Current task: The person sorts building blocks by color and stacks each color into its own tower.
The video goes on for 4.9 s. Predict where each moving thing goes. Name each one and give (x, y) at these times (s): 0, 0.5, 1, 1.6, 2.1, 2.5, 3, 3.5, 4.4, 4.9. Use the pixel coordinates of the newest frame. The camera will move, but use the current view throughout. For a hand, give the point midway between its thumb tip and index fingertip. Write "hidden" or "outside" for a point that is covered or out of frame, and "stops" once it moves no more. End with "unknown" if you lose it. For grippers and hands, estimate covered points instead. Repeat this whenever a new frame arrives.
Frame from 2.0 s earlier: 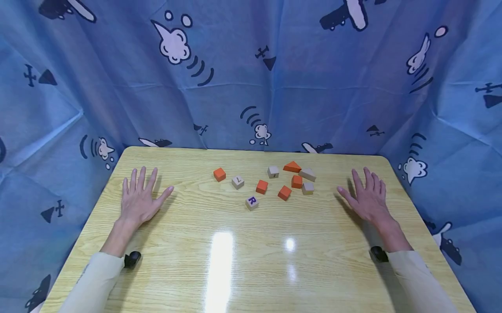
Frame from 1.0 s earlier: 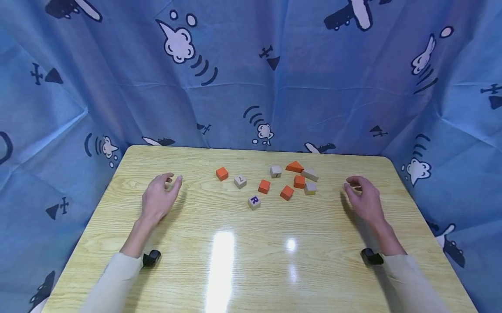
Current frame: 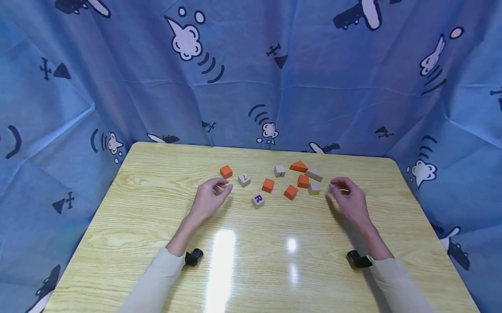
wooden cube with purple letter R: (258, 201) (258, 201) (258, 201) (254, 205) (242, 210) (231, 214) (218, 217) (211, 218) stops
plain wooden cube: (315, 188) (315, 188) (313, 188) (313, 190) (309, 192) (313, 191) (315, 188) (314, 188) (314, 191) (304, 195)
left hand: (240, 184) (261, 192) (270, 198) (264, 204) (253, 211) (242, 215) (229, 218) (223, 219) stops
right hand: (339, 183) (332, 184) (326, 185) (319, 187) (314, 188) (317, 186) (324, 185) (323, 188) (322, 191) (310, 195)

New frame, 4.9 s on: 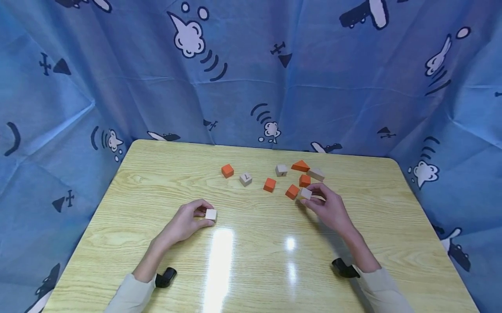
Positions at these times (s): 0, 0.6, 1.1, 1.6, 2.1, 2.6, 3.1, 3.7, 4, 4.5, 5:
plain wooden cube: (306, 195) (281, 204) (258, 211) (239, 215) (224, 215) stops
wooden cube with a thin dark character: (246, 179) (246, 179) (246, 179) (246, 179) (246, 179) (246, 179) (246, 179) (243, 180) (243, 180) (238, 186) (227, 195)
right hand: (312, 195) (289, 205) (265, 212) (246, 216) (231, 217) (228, 217) (241, 191) (249, 175) (250, 176) (245, 185) (234, 195)

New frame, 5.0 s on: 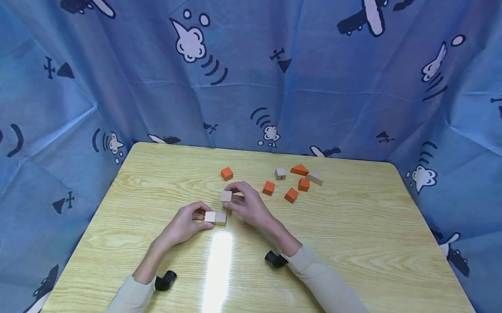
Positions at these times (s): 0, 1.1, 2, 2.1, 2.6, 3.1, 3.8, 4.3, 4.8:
wooden cube with a thin dark character: (227, 197) (209, 213) stops
right hand: (233, 197) (216, 214) (216, 214) (217, 214) (232, 198) (254, 181) (281, 170) (285, 173) (286, 175)

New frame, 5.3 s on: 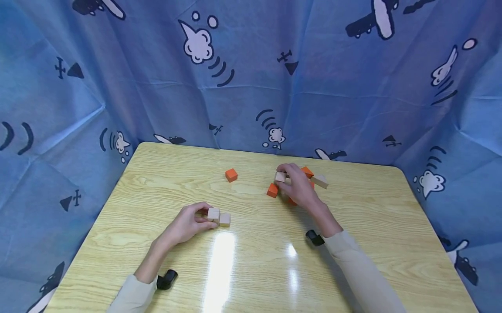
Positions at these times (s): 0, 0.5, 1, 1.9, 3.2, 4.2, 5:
wooden cube with a small window mark: (280, 177) (265, 190) (248, 200) (226, 213) stops
right hand: (285, 177) (270, 189) (253, 200) (231, 215) (269, 193) (321, 172) (330, 178)

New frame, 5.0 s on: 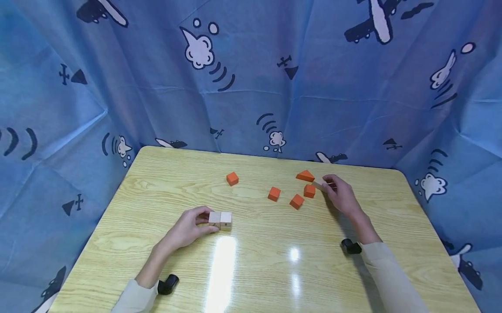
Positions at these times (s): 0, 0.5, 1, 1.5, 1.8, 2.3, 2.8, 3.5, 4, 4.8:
natural wood triangular block: (321, 184) (322, 185) (323, 186) (309, 184) (297, 188) (273, 192) (250, 199) (225, 210) (220, 214) (220, 214)
right hand: (331, 181) (332, 184) (332, 182) (318, 184) (304, 187) (281, 194) (260, 200) (234, 210) (226, 215) (231, 219)

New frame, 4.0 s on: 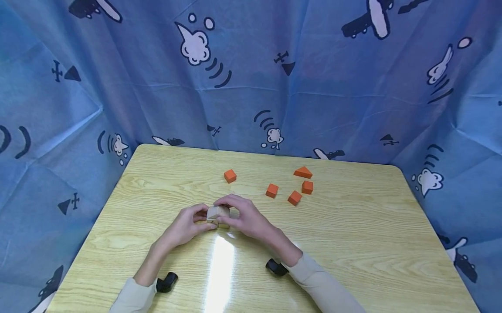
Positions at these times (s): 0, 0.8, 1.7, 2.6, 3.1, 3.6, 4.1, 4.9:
left hand: (224, 221) (224, 220) (225, 221) (225, 217) (227, 211) (242, 219) (258, 232) (271, 237)
right hand: (224, 212) (229, 216) (226, 215) (238, 212) (257, 206) (280, 196) (300, 191) (300, 197)

